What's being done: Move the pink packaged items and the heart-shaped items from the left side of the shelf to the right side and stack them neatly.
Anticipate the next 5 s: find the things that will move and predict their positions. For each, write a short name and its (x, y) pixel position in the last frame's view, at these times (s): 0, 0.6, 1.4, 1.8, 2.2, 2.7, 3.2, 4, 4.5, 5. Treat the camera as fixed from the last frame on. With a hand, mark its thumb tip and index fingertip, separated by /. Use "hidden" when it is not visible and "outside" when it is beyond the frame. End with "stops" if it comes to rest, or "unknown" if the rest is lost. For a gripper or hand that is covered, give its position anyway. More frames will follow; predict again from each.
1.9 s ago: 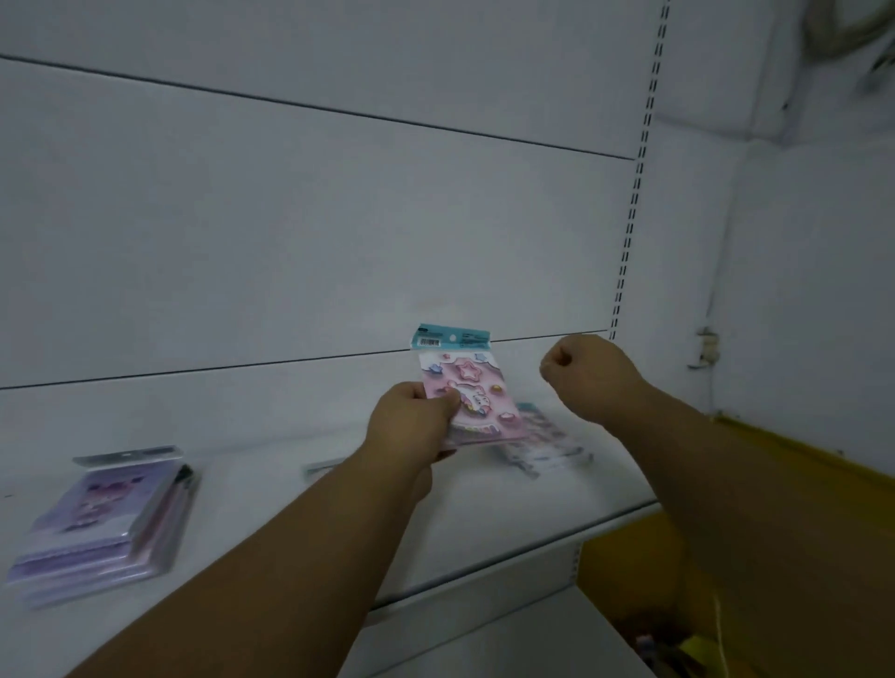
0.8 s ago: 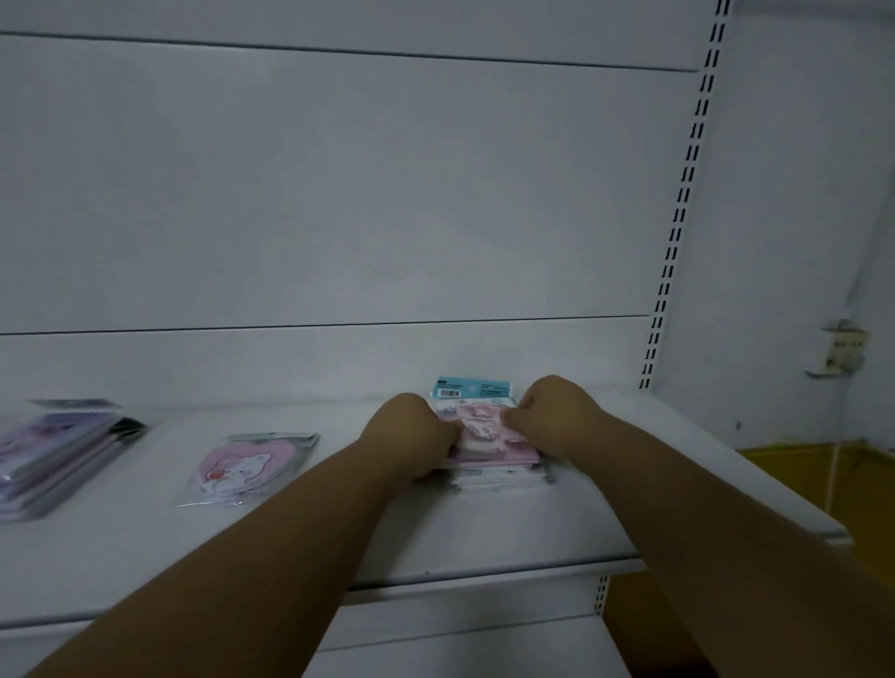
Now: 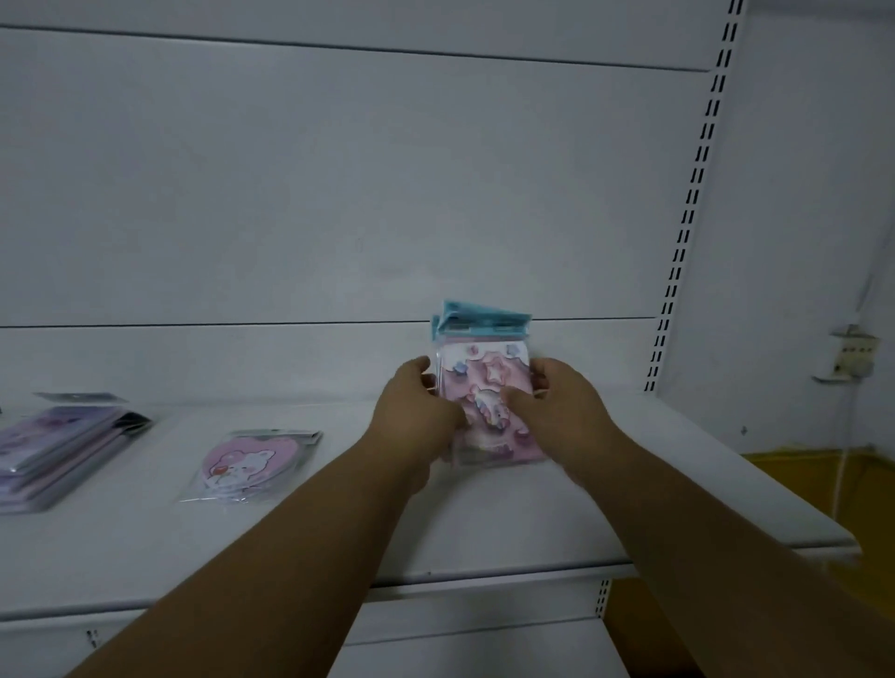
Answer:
pink packaged notebooks with teal headers: (485, 391) (493, 402) (491, 429) (495, 439) (492, 436) (491, 435) (483, 435) (493, 435) (492, 441) (490, 443)
left hand: (463, 420)/(443, 365) (471, 368)/(469, 347) (465, 406)/(446, 420) (463, 402)/(434, 427) (475, 466)/(433, 472) (473, 472)/(437, 477) (476, 465)/(436, 478) (454, 423)/(425, 450) (449, 386)/(455, 391) (445, 390)/(441, 392)
right hand: (501, 382)/(507, 374) (517, 364)/(508, 359) (500, 400)/(510, 420) (519, 387)/(548, 427) (519, 473)/(555, 474) (520, 476)/(561, 476) (525, 475)/(564, 484) (539, 417)/(557, 461) (485, 394)/(484, 403) (483, 398)/(483, 401)

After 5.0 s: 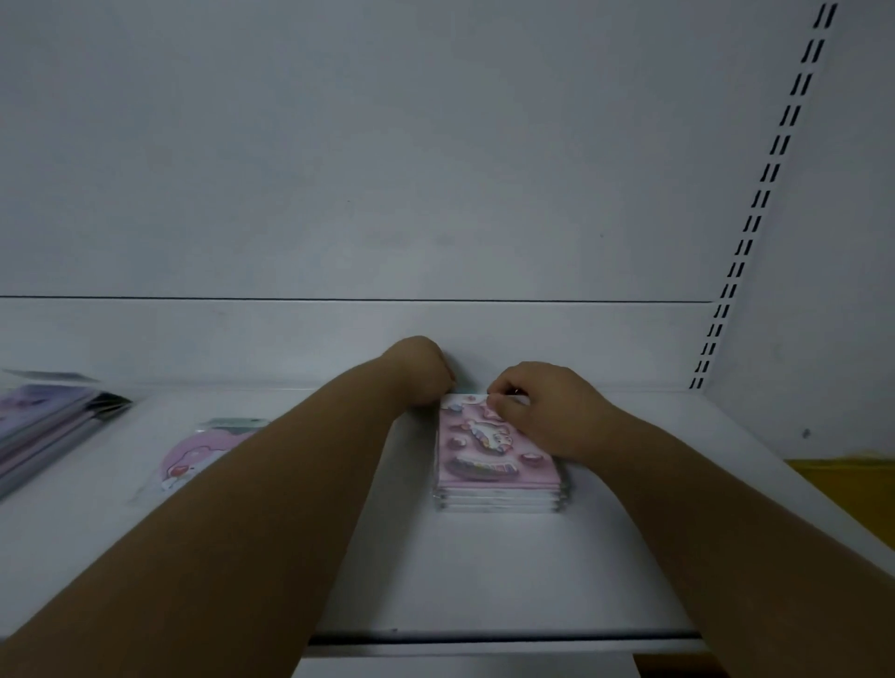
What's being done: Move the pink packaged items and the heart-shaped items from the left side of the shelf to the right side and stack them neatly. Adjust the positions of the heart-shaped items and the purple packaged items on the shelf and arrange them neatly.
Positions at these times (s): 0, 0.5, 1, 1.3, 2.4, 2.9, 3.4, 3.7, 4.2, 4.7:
pink packaged notebooks with teal headers: (495, 449) (498, 443) (499, 441) (498, 442) (522, 431) stops
stack of purple packaged notebooks: (36, 429) (36, 429) (36, 429) (36, 429) (36, 429) (36, 429) (36, 429) (36, 429) (55, 431) (81, 403)
left hand: (448, 381)/(445, 381) (452, 385)/(411, 426) (450, 416)/(428, 462) (450, 415)/(430, 466) (158, 431)/(162, 426) (177, 442)/(157, 460) (179, 446)/(145, 467) (135, 420)/(156, 426) outside outside/(3, 391)
right hand: (490, 395)/(490, 397) (518, 373)/(545, 400) (526, 412)/(549, 451) (527, 410)/(552, 455) (257, 436)/(277, 467) (270, 440)/(272, 471) (268, 442)/(288, 449) (248, 386)/(257, 418) (10, 395)/(19, 443) outside

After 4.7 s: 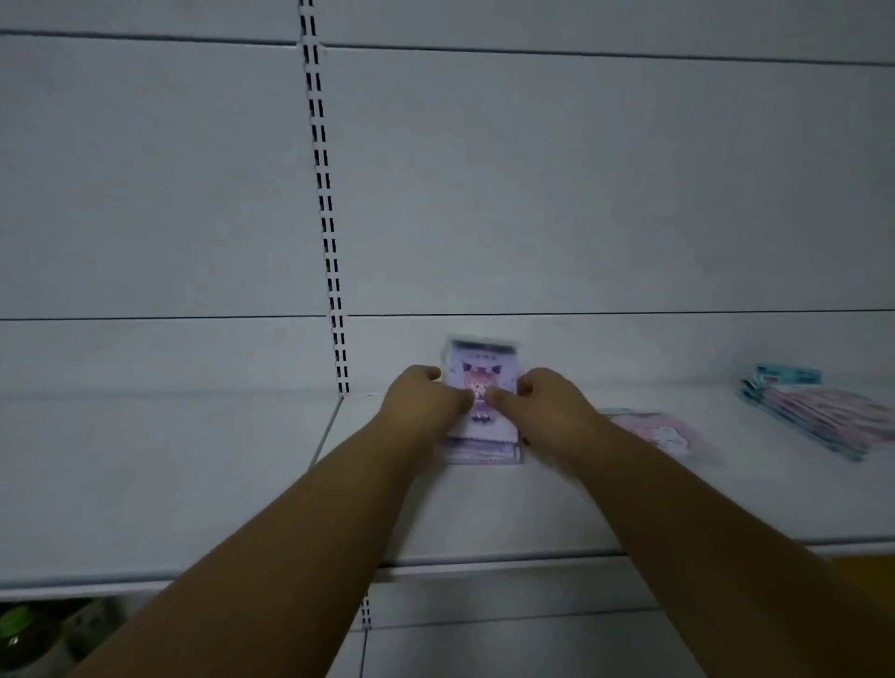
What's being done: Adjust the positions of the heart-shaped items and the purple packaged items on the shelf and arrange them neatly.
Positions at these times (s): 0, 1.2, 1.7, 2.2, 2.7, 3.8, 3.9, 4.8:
stack of purple packaged notebooks: (481, 400) (489, 431) stops
left hand: (468, 398)/(466, 388) (471, 398)/(435, 437) (471, 450)/(433, 465) (465, 464)/(433, 470) (468, 463)/(437, 471) (465, 447)/(434, 469) (468, 458)/(434, 470) (460, 465)/(433, 469)
right hand: (487, 387)/(501, 402) (506, 401)/(544, 436) (513, 459)/(551, 467) (513, 470)/(549, 476) (515, 465)/(552, 475) (522, 460)/(549, 472) (523, 467)/(550, 474) (529, 462)/(553, 475)

